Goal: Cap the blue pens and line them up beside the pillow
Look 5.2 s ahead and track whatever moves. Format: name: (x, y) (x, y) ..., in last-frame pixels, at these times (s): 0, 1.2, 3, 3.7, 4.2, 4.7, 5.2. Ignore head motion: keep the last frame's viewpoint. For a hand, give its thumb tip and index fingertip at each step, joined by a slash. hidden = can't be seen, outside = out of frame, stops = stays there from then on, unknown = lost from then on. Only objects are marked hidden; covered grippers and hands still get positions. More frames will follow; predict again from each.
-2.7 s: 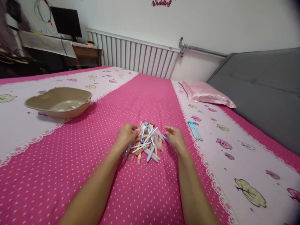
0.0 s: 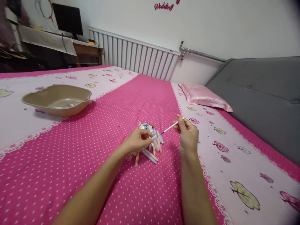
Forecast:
pale blue pen barrel: (151, 139) (150, 139) (132, 126) (132, 126) (139, 128) (149, 136) (150, 137)
blue pen sleeve: (161, 139) (161, 139) hidden hidden (164, 132) (165, 122) (163, 123)
left hand: (152, 141)/(154, 141) (155, 139)/(157, 138) (134, 123)/(134, 123) (134, 123)/(134, 124) (141, 127)/(142, 127) (149, 139)/(152, 139) (150, 140)/(154, 140)
right hand: (180, 117)/(177, 116) (171, 119)/(173, 109) (149, 143)/(144, 147) (163, 139)/(160, 135) (161, 132)/(160, 130) (163, 123)/(163, 119) (161, 124)/(161, 119)

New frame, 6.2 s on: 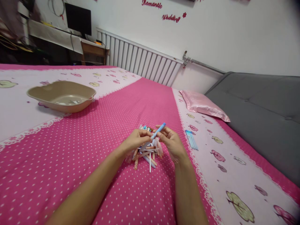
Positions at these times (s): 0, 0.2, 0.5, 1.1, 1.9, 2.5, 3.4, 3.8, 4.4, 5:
pale blue pen barrel: (150, 139) (151, 140) (152, 140) (152, 141) (152, 143) (152, 144) (153, 143) (153, 143) (141, 130) (141, 131)
blue pen sleeve: (160, 129) (160, 129) (161, 129) (160, 127) (160, 128) (160, 129) (160, 128) (159, 128) (144, 117) (144, 117)
small blue pen cap: (143, 138) (143, 138) (143, 138) (143, 138) (143, 138) (143, 138) (143, 138) (143, 138) (143, 138) (148, 134)
left hand: (152, 141)/(156, 141) (153, 140)/(155, 141) (156, 141)/(156, 141) (156, 139)/(159, 139) (157, 140)/(159, 141) (158, 141)/(159, 140) (158, 141)/(158, 142) (158, 141)/(156, 141) (144, 128)/(143, 128) (144, 128)/(143, 127)
right hand: (157, 132)/(156, 127) (156, 132)/(155, 128) (156, 132)/(156, 129) (159, 132)/(159, 122) (157, 131)/(158, 125) (155, 133)/(157, 126) (157, 133)/(156, 127) (156, 133)/(155, 128) (152, 136)/(147, 130) (145, 142)/(139, 141)

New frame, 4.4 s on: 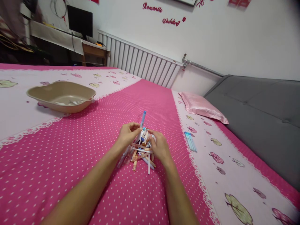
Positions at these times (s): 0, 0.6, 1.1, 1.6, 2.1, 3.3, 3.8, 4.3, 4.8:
pale blue pen barrel: (140, 131) (140, 132) (142, 133) (144, 135) (145, 136) (147, 137) (148, 135) (144, 131) (149, 128)
blue pen sleeve: (143, 118) (144, 119) (147, 121) (155, 129) (158, 130) (158, 131) (150, 120) (140, 114) (146, 112)
small blue pen cap: (142, 139) (148, 135) (152, 132) (172, 125) (167, 126) (165, 126) (151, 112) (138, 105) (145, 103)
left hand: (144, 129)/(142, 129) (143, 129)/(142, 128) (145, 131)/(144, 130) (147, 134)/(148, 134) (148, 135)/(149, 135) (149, 137)/(152, 136) (151, 133)/(151, 131) (146, 126)/(143, 125) (147, 127)/(147, 125)
right hand: (151, 137)/(146, 131) (144, 144)/(138, 142) (152, 135)/(149, 130) (173, 125)/(171, 120) (167, 127)/(165, 120) (166, 127)/(164, 121) (150, 138)/(152, 132) (145, 138)/(146, 136) (149, 135)/(148, 134)

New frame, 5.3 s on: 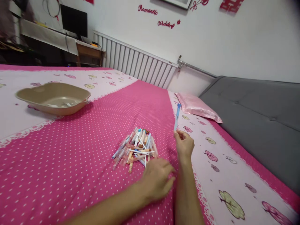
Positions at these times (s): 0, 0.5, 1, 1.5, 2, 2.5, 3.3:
pale blue pen barrel: (176, 126) (179, 130) (200, 141) (194, 142) (193, 142) stops
blue pen sleeve: (178, 113) (181, 119) (200, 132) (193, 135) (191, 136) stops
small blue pen cap: (179, 106) (182, 112) (201, 126) (193, 131) (191, 132) (189, 133) (189, 134)
left hand: (172, 177)/(173, 176) (176, 212)/(178, 184) stops
right hand: (175, 131)/(175, 131) (179, 135)/(178, 134) (199, 147)/(199, 146) (195, 148)/(197, 148) unknown

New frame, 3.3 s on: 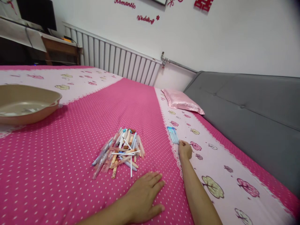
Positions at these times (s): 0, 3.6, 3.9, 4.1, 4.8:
right hand: (181, 141)/(182, 142) (177, 197)/(186, 188) (174, 188)/(184, 183) (171, 174)/(184, 179) (161, 169)/(172, 168)

